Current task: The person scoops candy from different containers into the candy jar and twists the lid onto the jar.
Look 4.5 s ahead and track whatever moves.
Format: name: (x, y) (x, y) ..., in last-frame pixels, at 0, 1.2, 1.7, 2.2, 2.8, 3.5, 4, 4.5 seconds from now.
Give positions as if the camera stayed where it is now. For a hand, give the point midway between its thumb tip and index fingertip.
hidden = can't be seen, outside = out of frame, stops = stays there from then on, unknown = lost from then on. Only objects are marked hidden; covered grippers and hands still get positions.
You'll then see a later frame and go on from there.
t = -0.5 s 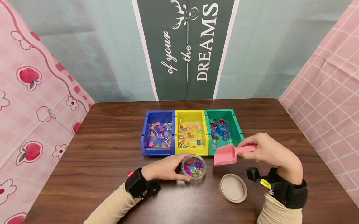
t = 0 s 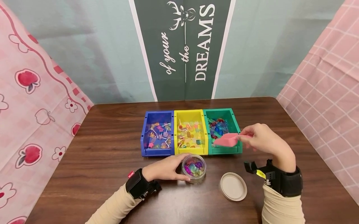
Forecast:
pink plastic scoop: (231, 139) (231, 139) (230, 140) (228, 138) (225, 132) stops
right hand: (244, 141) (240, 133) (238, 135) (235, 136) (232, 138) stops

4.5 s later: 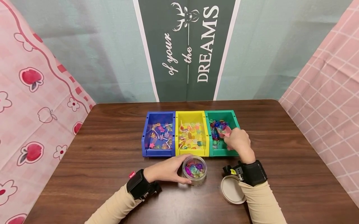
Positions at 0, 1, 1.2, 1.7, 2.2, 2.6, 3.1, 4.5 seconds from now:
pink plastic scoop: (225, 133) (224, 129) (224, 128) (226, 126) (227, 128) (228, 131) (227, 137) (216, 160)
right hand: (232, 141) (232, 136) (233, 135) (237, 135) (238, 136) (242, 139) (243, 145) (231, 165)

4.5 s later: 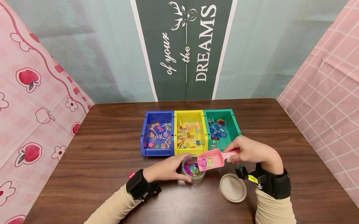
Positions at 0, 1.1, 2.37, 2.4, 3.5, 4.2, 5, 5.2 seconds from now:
pink plastic scoop: (215, 159) (215, 157) (225, 149) (225, 149) (231, 139) (228, 138) (221, 136) (222, 137)
right hand: (230, 164) (227, 159) (239, 152) (240, 151) (242, 140) (239, 138) (233, 138) (233, 139)

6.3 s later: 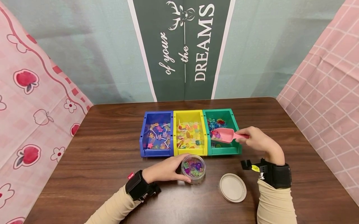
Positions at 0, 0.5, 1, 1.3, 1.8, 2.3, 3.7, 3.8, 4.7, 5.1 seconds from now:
pink plastic scoop: (227, 136) (227, 135) (228, 136) (228, 138) (226, 143) (218, 154) (214, 156) (214, 155) (229, 137) (232, 137)
right hand: (240, 141) (242, 141) (243, 142) (242, 143) (240, 149) (232, 157) (226, 156) (226, 156) (243, 138) (243, 137)

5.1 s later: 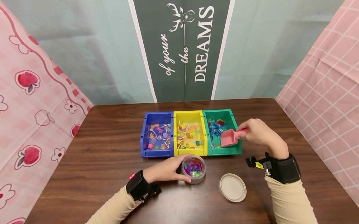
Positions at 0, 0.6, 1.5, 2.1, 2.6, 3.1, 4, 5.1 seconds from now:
pink plastic scoop: (232, 137) (230, 138) (221, 140) (221, 141) (221, 140) (222, 139) (226, 132) (229, 133)
right hand: (243, 137) (238, 138) (233, 142) (231, 142) (232, 142) (234, 142) (240, 136) (243, 137)

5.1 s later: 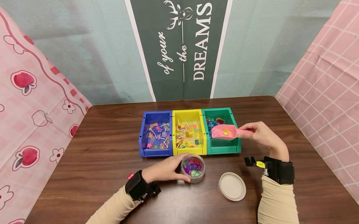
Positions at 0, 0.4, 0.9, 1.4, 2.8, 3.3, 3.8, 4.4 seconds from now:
pink plastic scoop: (228, 132) (225, 140) (218, 151) (214, 155) (221, 147) (231, 139) (225, 139) (220, 139)
right hand: (243, 136) (239, 142) (231, 152) (228, 155) (235, 147) (243, 140) (235, 138) (232, 142)

